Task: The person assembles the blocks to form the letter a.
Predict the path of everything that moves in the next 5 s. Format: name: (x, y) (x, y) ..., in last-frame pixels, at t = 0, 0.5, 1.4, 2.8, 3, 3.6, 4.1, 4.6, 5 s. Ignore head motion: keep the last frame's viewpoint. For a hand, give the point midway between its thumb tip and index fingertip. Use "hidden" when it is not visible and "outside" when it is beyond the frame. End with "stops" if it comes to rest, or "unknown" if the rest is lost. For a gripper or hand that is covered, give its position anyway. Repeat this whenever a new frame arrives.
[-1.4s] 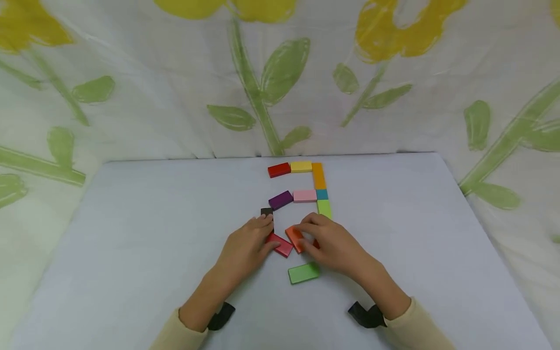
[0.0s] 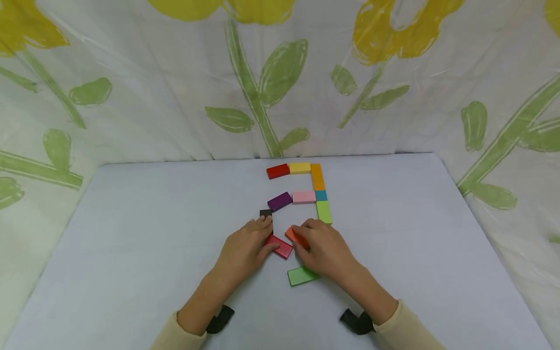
orange rectangular block: (297, 238) (297, 234) (314, 231) (341, 240) (341, 240) (342, 241) (343, 241) (342, 241) hidden
right hand: (289, 239) (290, 234) (308, 233) (336, 243) (337, 243) (338, 243) (338, 243) (337, 243) (322, 247)

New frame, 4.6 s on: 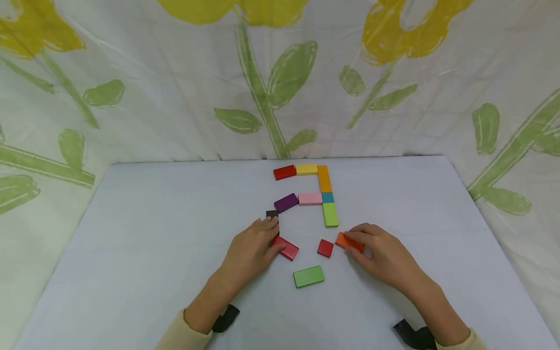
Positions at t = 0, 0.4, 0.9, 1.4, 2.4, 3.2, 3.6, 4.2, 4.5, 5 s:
small red square block: (326, 248) (326, 248) (324, 248) (324, 248) (328, 237) (329, 235) stops
right hand: (344, 246) (329, 248) (319, 251) (320, 253) (325, 241) (325, 239) (326, 238) (326, 238) (324, 240) (311, 263)

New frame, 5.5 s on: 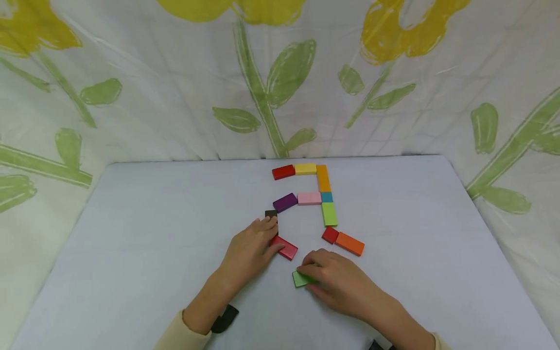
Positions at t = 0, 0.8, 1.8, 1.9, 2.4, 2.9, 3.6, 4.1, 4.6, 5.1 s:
green rectangular block: (305, 278) (306, 273) (308, 255) (308, 255) (307, 253) stops
right hand: (299, 282) (301, 277) (305, 258) (305, 258) (306, 255) (306, 253) (307, 251) (316, 242) (306, 253) (307, 253)

